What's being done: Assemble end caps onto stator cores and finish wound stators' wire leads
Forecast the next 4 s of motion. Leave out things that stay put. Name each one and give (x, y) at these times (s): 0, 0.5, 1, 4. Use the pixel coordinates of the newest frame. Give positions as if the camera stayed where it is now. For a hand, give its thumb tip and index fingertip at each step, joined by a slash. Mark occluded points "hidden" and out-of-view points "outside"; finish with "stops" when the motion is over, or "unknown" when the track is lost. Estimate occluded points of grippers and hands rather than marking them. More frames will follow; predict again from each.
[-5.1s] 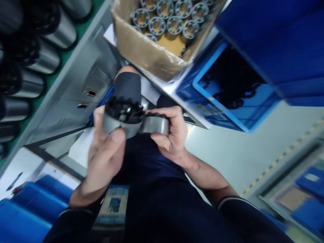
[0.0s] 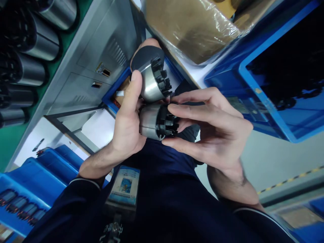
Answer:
black plastic end cap: (168, 122) (166, 122) (162, 127) hidden
left hand: (128, 66)/(169, 81) (137, 55)/(166, 72) (123, 56)/(159, 92) outside
right hand: (160, 143)/(170, 106) (162, 136)/(171, 102) (156, 150)/(167, 115) unknown

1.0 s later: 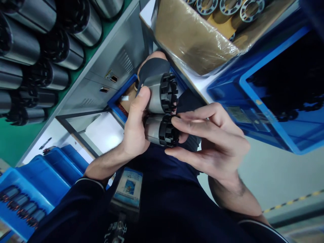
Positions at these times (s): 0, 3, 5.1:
left hand: (141, 71)/(167, 100) outside unknown

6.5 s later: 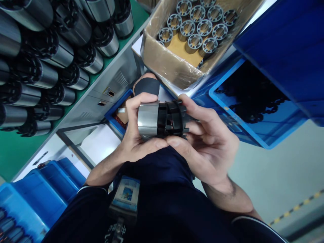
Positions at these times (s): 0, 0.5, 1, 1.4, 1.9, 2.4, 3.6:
steel stator core: (148, 120) (153, 124) (144, 97) (151, 95) (152, 96) (154, 100) (160, 121)
steel stator core: hidden hidden (153, 130) (153, 123) (154, 125) (154, 129) (160, 140)
black plastic end cap: (163, 119) (167, 126) (158, 95) (162, 93) (163, 95) (165, 99) hidden
black plastic end cap: (178, 119) (201, 101) (180, 135) (166, 124) (166, 125) (164, 129) hidden
left hand: (167, 143)/(147, 100) (165, 147)/(165, 104) (132, 78)/(159, 87) (143, 74)/(163, 92) (147, 74)/(162, 88) (147, 85)/(165, 96) (153, 112)/(168, 111)
right hand: (159, 143)/(179, 96) (161, 144)/(174, 116) (168, 151)/(191, 115) (161, 144)/(167, 116) (159, 143)/(169, 114) (158, 146)/(164, 122) (217, 100)/(212, 103)

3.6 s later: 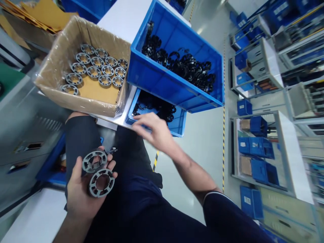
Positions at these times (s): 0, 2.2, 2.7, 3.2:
steel stator core: (95, 162) (39, 191) (40, 192) hidden
steel stator core: (102, 183) (50, 221) (50, 222) hidden
black plastic end cap: hidden (78, 201) (81, 208) (88, 187)
left hand: (82, 157)/(100, 148) (19, 196)/(54, 161) (29, 194)/(56, 160) unknown
right hand: (129, 127)/(131, 127) (67, 202)/(48, 176) (65, 211)/(48, 184) (77, 187)/(56, 168)

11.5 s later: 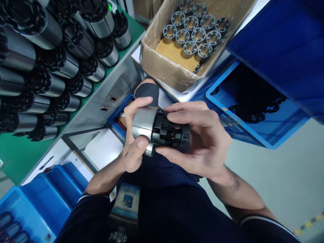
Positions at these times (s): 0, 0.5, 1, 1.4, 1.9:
steel stator core: (145, 124) (149, 126) (135, 112) (120, 107) (116, 105)
steel stator core: (149, 148) (147, 144) (144, 140) (137, 136) (131, 133)
black plastic end cap: (162, 128) (165, 131) (148, 110) (137, 105) (132, 103)
black plastic end cap: (180, 136) (182, 137) (180, 130) (158, 135) (146, 132)
left hand: (144, 141)/(149, 98) (149, 156)/(144, 103) (125, 111)/(141, 93) (91, 104)/(130, 79) (88, 113)/(126, 80)
right hand: (153, 148)/(164, 116) (154, 150)/(168, 120) (155, 150)/(179, 116) (144, 163)/(167, 124) (141, 155)/(148, 121)

